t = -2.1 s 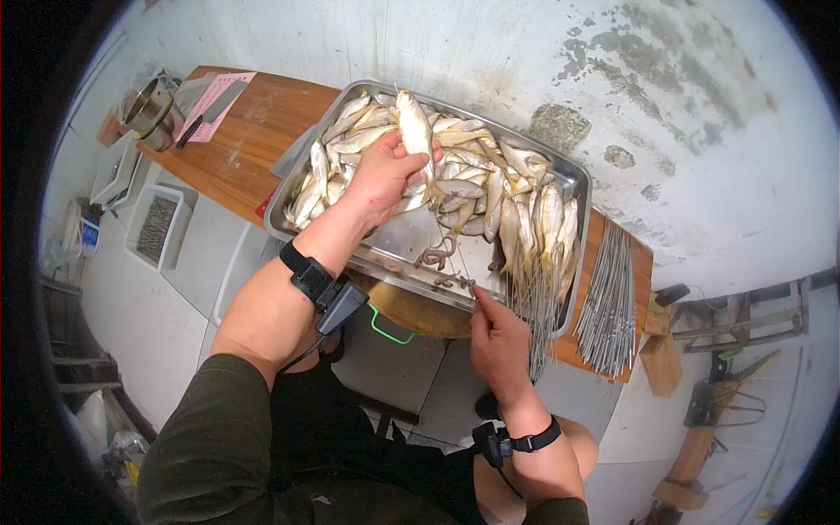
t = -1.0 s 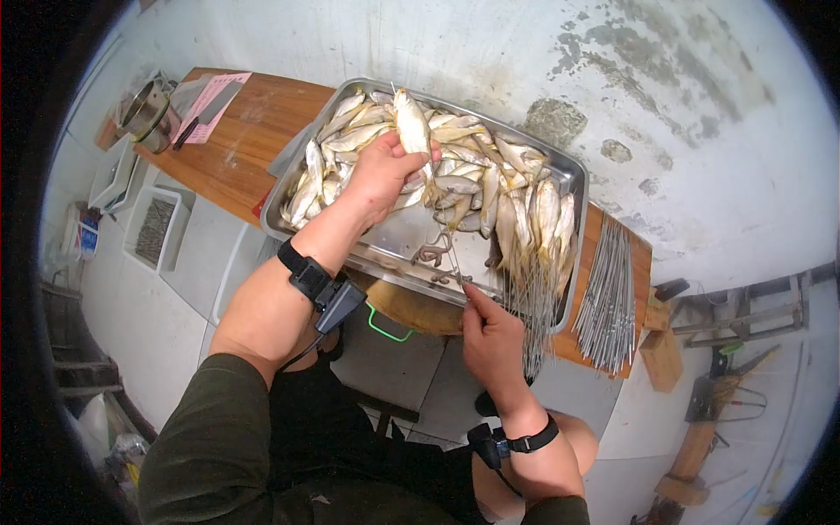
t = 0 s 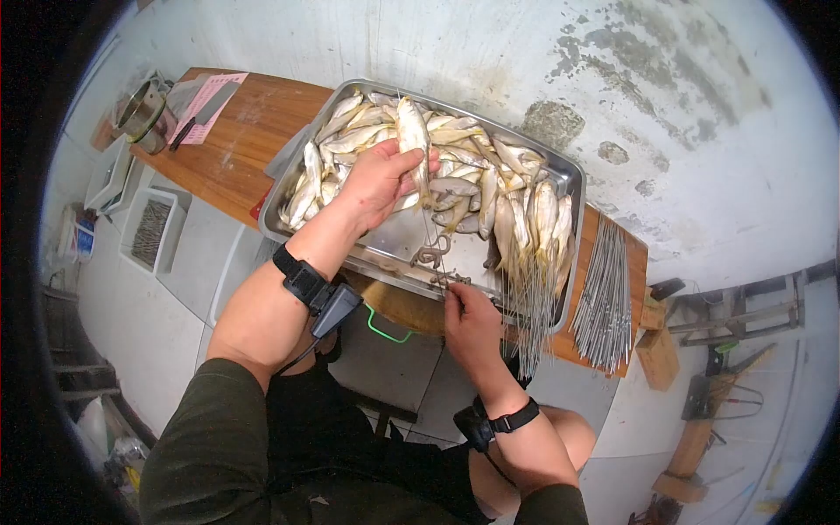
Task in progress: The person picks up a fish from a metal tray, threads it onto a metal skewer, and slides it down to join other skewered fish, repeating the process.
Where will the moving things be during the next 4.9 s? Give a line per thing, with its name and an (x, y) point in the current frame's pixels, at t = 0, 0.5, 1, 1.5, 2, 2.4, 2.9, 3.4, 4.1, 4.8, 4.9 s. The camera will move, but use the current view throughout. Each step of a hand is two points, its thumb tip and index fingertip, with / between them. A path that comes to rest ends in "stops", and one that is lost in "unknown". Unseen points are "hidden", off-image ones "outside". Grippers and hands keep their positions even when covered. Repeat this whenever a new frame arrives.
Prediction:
small yellowish fish: (413, 138) (416, 141) (417, 145) (417, 147) (421, 162) (419, 167) (426, 174) (422, 174) (418, 175) (428, 183) (428, 184)
left hand: (419, 154)/(429, 150) (421, 152)/(433, 151) (420, 148)/(434, 147) (417, 144)/(430, 147) (415, 140)/(429, 142) (414, 139)/(428, 143) (421, 147)/(433, 152) (410, 138)/(426, 143) (408, 135)/(423, 142) (422, 146)/(434, 152) (422, 146)/(434, 153)
right hand: (451, 296)/(454, 286) (446, 289)/(448, 281) (447, 282)/(448, 274) (448, 283)/(449, 276) (450, 278)/(451, 269) (447, 283)/(449, 275) (448, 275)/(450, 267) (445, 277)/(448, 268) stops

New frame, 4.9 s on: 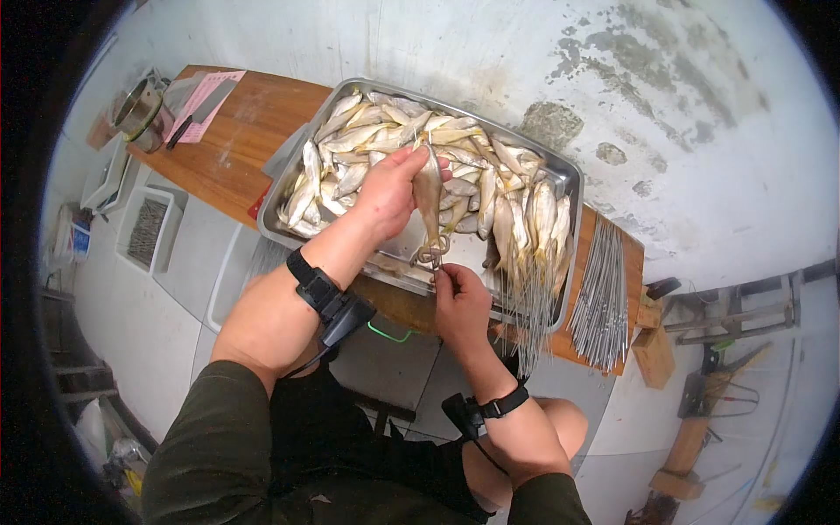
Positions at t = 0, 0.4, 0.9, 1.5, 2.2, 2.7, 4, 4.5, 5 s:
small yellowish fish: (428, 184) (429, 186) (427, 182) (579, 213) (562, 222) stops
thin metal skewer: (433, 224) (434, 226) (435, 229) (577, 253) (554, 267) stops
small silvery fish: hidden hidden hidden hidden hidden hidden (411, 193) (428, 183) (441, 183)
thin metal skewer: hidden hidden hidden hidden hidden hidden (607, 239) (443, 259) (463, 249)
left hand: (424, 147)/(436, 154) (426, 151)/(439, 160) (426, 143)/(436, 152) (409, 142)/(412, 146) (376, 180)/(373, 179) (366, 236)/(360, 220) (406, 184)/(413, 179) (425, 172)/(432, 170) (439, 168)/(439, 165)
right hand: (442, 274)/(445, 268) (441, 270)/(443, 267) (441, 284)/(444, 279) (574, 297)/(573, 286) (546, 299)/(550, 291) (546, 307)/(556, 306) (592, 301)/(592, 305) (459, 314)/(461, 316) (470, 308)/(470, 309)

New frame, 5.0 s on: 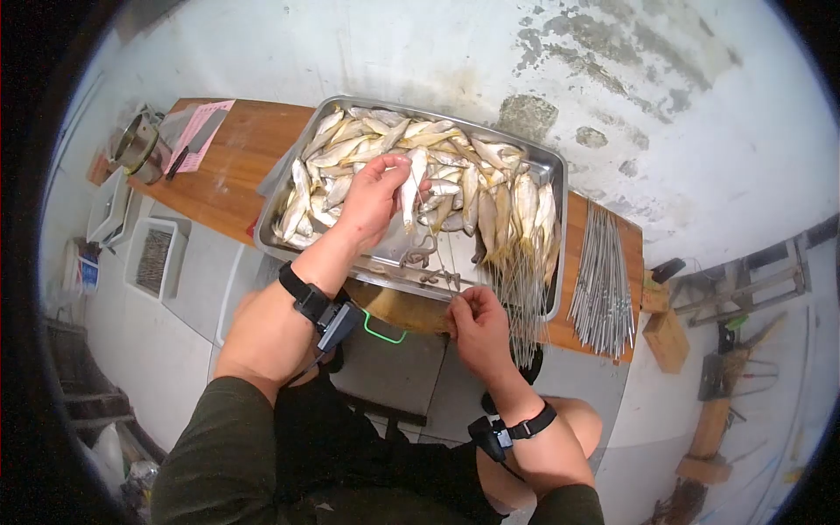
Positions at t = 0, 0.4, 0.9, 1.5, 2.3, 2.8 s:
small silvery fish: (413, 181) (392, 153) (384, 144) stops
thin metal skewer: (442, 243) (432, 237) (426, 233) (427, 234) (421, 230) (419, 228)
left hand: (409, 167)/(410, 165) (386, 156)/(387, 145) (381, 151)/(380, 138) (384, 151)/(382, 135) (387, 153)/(389, 141) (388, 154)/(389, 141)
right hand: (454, 299)/(456, 302) (450, 303)/(450, 299) (447, 305)/(447, 303) (448, 302)/(448, 301) (436, 300)/(436, 300) (436, 298)/(438, 296)

